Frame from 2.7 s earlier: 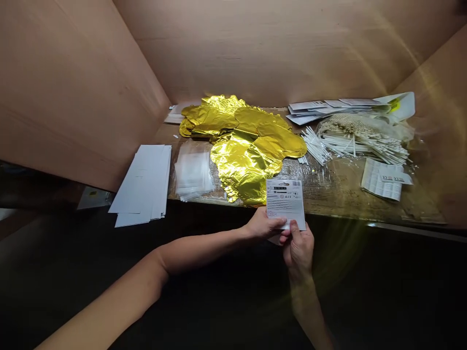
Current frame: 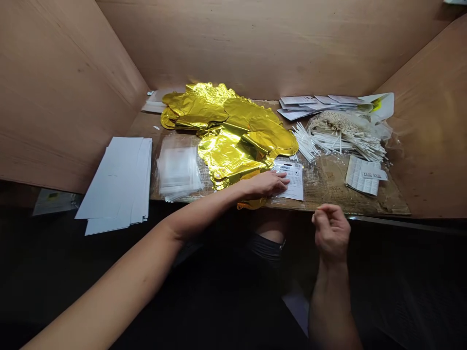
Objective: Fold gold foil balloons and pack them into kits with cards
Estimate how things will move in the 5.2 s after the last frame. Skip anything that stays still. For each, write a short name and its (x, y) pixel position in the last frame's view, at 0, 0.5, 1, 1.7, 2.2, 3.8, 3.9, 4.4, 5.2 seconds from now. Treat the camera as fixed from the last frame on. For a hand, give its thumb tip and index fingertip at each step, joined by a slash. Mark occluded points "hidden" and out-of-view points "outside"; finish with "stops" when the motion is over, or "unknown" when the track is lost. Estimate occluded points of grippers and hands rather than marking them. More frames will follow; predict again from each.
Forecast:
printed card kit in clear sleeve: (289, 181) (289, 181) (290, 190) (381, 75) hidden hidden hidden hidden hidden
gold foil balloon: (232, 160) (232, 160) (232, 160) (232, 173) (224, 184) (274, 127) (286, 112) (263, 183) (257, 192)
left hand: (277, 190)/(283, 192) (278, 190)/(285, 195) (279, 203)/(279, 205) (235, 177)/(238, 175) (237, 165)/(231, 168) unknown
right hand: (305, 206)/(301, 206) (287, 203)/(284, 207) (295, 209)/(296, 213) (353, 117)/(365, 119) (240, 186)/(241, 174) (301, 110)/(294, 110) (301, 137)/(292, 133) (279, 194)/(277, 199) (273, 194)/(275, 196)

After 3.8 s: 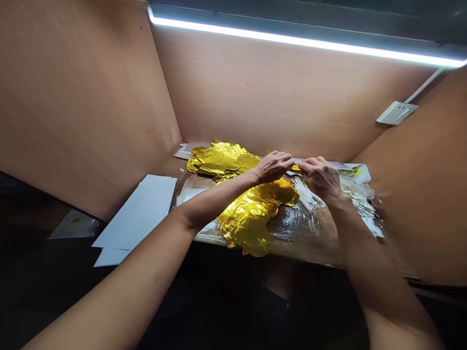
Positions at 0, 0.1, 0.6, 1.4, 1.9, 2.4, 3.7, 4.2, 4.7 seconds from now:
gold foil balloon: (281, 183) (290, 176) (270, 227) (267, 235) (268, 249) (254, 262) (207, 258) (192, 233) (235, 252)
white printed folding card: (136, 212) (136, 212) (136, 212) (136, 212) (136, 212) (136, 212) (143, 217) (161, 200) (201, 210)
right hand: (300, 173)/(295, 171) (302, 192)/(294, 188) (286, 241)/(284, 247) (280, 241)/(282, 243) (270, 246)/(269, 243) (264, 244)/(261, 245) (218, 249)/(220, 250) (206, 231)/(205, 230) (242, 241)/(246, 246)

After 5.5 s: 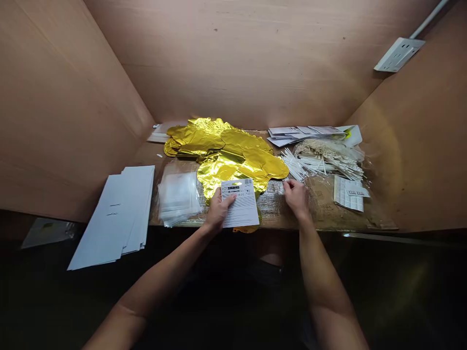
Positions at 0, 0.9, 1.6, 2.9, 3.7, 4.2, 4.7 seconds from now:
white printed folding card: (239, 203) (226, 216) (215, 226) (224, 233) (215, 238) (236, 237) (244, 240)
clear plastic sleeve: hidden hidden (173, 199) (163, 187) (211, 202) (233, 200) (242, 201)
left hand: (238, 195)/(233, 190) (227, 203)/(228, 198) (221, 212)/(217, 203) (133, 179)/(141, 183) (211, 216)/(210, 202) (229, 208)/(226, 203) (240, 215)/(231, 210)
right hand: (281, 183)/(279, 187) (245, 216)/(254, 221) (230, 214)/(229, 212) (233, 222)/(231, 213) (226, 225)/(228, 217) (245, 228)/(248, 211) (252, 230)/(256, 215)

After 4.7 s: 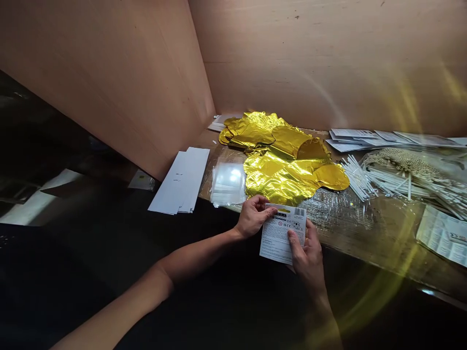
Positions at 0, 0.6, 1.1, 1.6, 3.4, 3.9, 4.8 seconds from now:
white printed folding card: (282, 234) (296, 226) (305, 232) (317, 235) (337, 217) (335, 225) hidden
clear plastic sleeve: (285, 198) (296, 208) (303, 217) (318, 221) (337, 215) (334, 224) hidden
gold foil balloon: hidden hidden hidden (272, 184) (272, 184) (272, 184) (273, 206)
left hand: (280, 210)/(271, 204) (302, 215)/(298, 211) (312, 218)/(306, 214) (313, 236)/(311, 219) (323, 226)/(327, 226) (326, 239)/(324, 235) (268, 197)/(265, 198)
right hand: (290, 230)/(296, 217) (296, 244)/(294, 251) (307, 249)/(304, 261) (320, 253)/(315, 258) (417, 289)/(404, 282) (346, 245)/(352, 254) (281, 209)/(284, 201)

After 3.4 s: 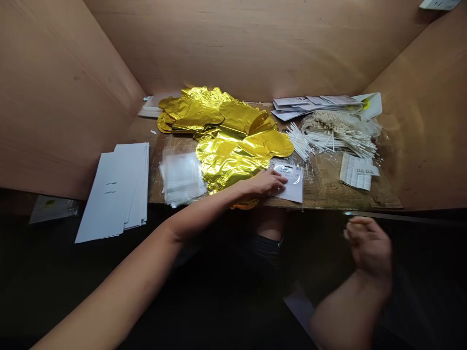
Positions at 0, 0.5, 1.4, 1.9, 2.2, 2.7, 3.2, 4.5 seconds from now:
gold foil balloon: (228, 165) (228, 165) (234, 189) (250, 139) (257, 148) (259, 142) (269, 145) (263, 209)
left hand: (280, 193)/(282, 192) (283, 203)/(282, 200) (229, 181)/(226, 183) (231, 121)/(235, 126) (253, 169)/(255, 160) (240, 168)/(250, 151) (257, 164)/(262, 140) (258, 197)/(259, 196)
right hand: (342, 218)/(335, 216) (298, 203)/(303, 207) (240, 190)/(242, 181) unknown

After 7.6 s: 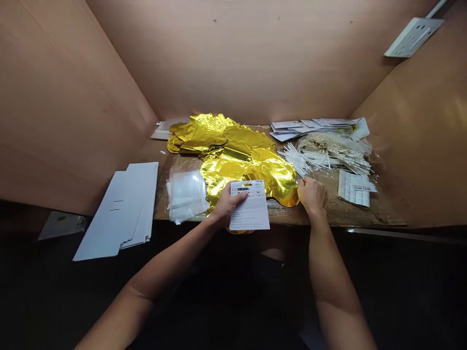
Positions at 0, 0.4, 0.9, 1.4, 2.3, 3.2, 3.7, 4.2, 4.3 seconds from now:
white printed folding card: (249, 205) (242, 198) (242, 202) (233, 213) (224, 228) (225, 232) (234, 234) (240, 235) (238, 237)
clear plastic sleeve: hidden hidden hidden (185, 196) (186, 190) (216, 202) (232, 198) stops
left hand: (250, 193)/(242, 187) (243, 187)/(242, 184) (240, 188)/(239, 186) (233, 190)/(234, 192) (175, 192)/(164, 189) (214, 199)/(212, 204) (231, 209)/(224, 200) (236, 216)/(231, 211) (236, 216)/(232, 210)
right hand: (297, 181)/(297, 187) (302, 182)/(302, 187) (258, 206)/(267, 217) (254, 206)/(262, 220) (237, 216)/(233, 216) (237, 217)/(235, 226) (249, 219)/(252, 205) (254, 224)/(255, 211) (251, 225)/(250, 215)

